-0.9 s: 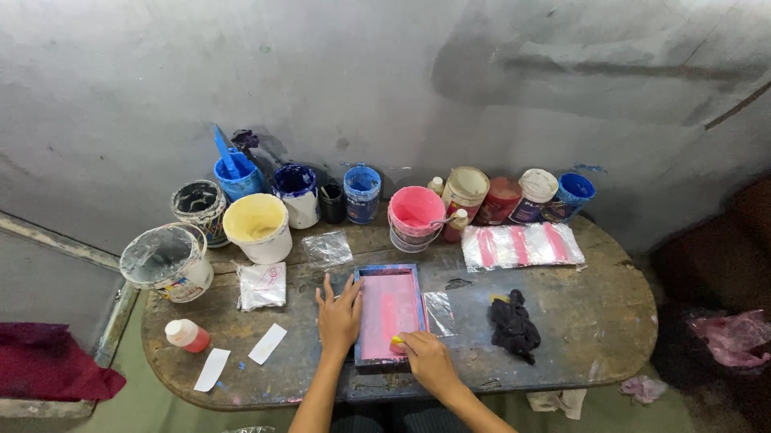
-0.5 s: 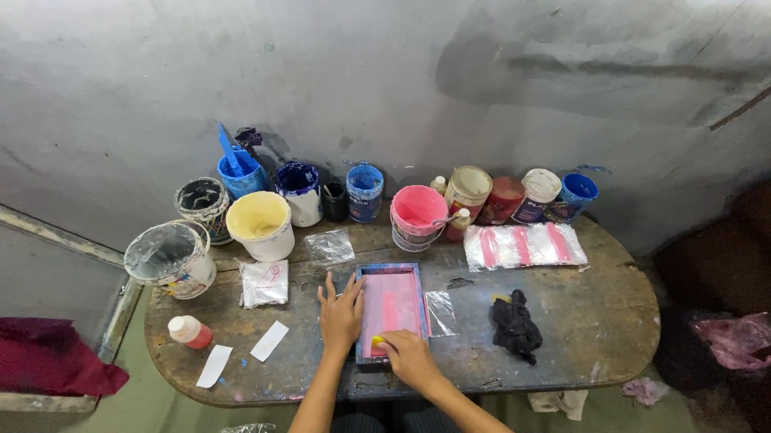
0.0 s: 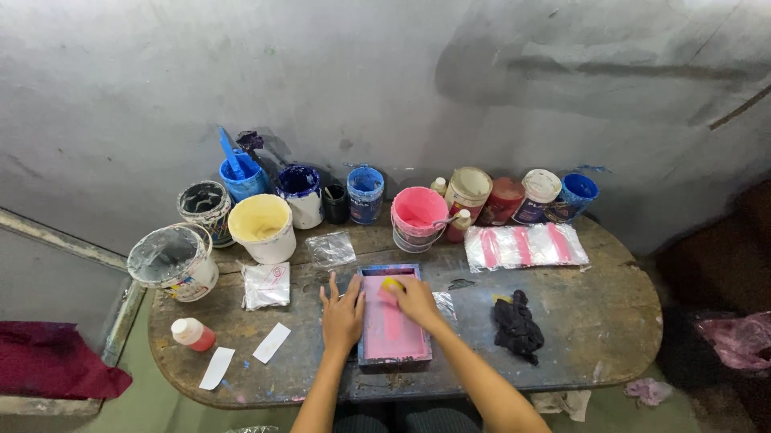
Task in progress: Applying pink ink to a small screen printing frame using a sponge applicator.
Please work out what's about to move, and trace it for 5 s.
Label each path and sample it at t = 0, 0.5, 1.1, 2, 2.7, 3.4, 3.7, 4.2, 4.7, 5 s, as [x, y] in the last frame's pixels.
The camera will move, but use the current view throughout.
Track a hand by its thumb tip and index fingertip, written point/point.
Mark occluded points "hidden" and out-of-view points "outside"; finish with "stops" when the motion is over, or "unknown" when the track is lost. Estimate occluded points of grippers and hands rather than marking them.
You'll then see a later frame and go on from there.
yellow sponge applicator: [392, 284] [379, 295] [384, 351] [428, 362] stops
blue screen printing frame with pink mesh: [393, 315] [393, 315] [393, 315] [393, 315] [394, 314] [391, 311] [390, 311] [387, 308] [349, 306] [356, 313]
clear plastic bag with pink stripes: [443, 308] [443, 308] [443, 308] [443, 308] [443, 308] [443, 308] [443, 308] [434, 315] [412, 315] [416, 313]
left hand: [361, 294]/[359, 279] [362, 293]/[360, 276] [362, 294]/[359, 275] [343, 295]/[346, 281] [373, 318]/[350, 333] [361, 321]/[350, 329] [361, 321]/[353, 329] [358, 319]/[348, 331] [318, 321]/[308, 337] [324, 326]/[312, 340]
right hand: [389, 285]/[387, 279] [392, 300]/[380, 297] [385, 358]/[380, 353] [444, 324]/[445, 304] [442, 326]/[443, 303] [442, 326]/[443, 303] [442, 325]/[443, 303] [443, 326]/[443, 304] [454, 325]/[455, 302] [467, 320]/[470, 302]

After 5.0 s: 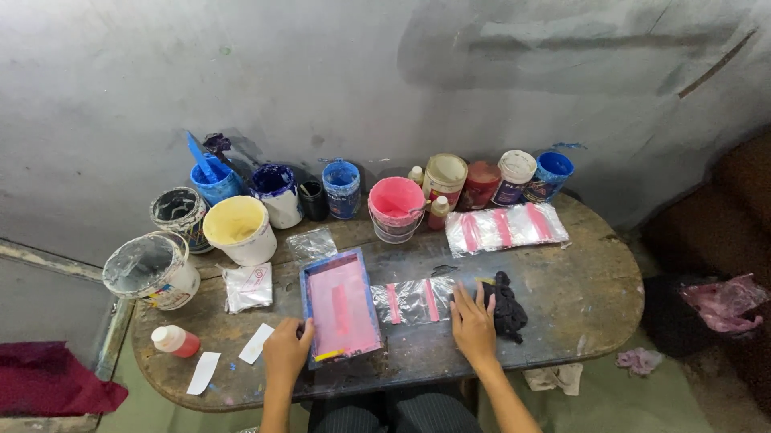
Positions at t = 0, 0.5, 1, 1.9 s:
blue screen printing frame with pink mesh: [341, 308] [363, 308] stops
left hand: [310, 323]/[300, 338] [332, 318]/[322, 330] stops

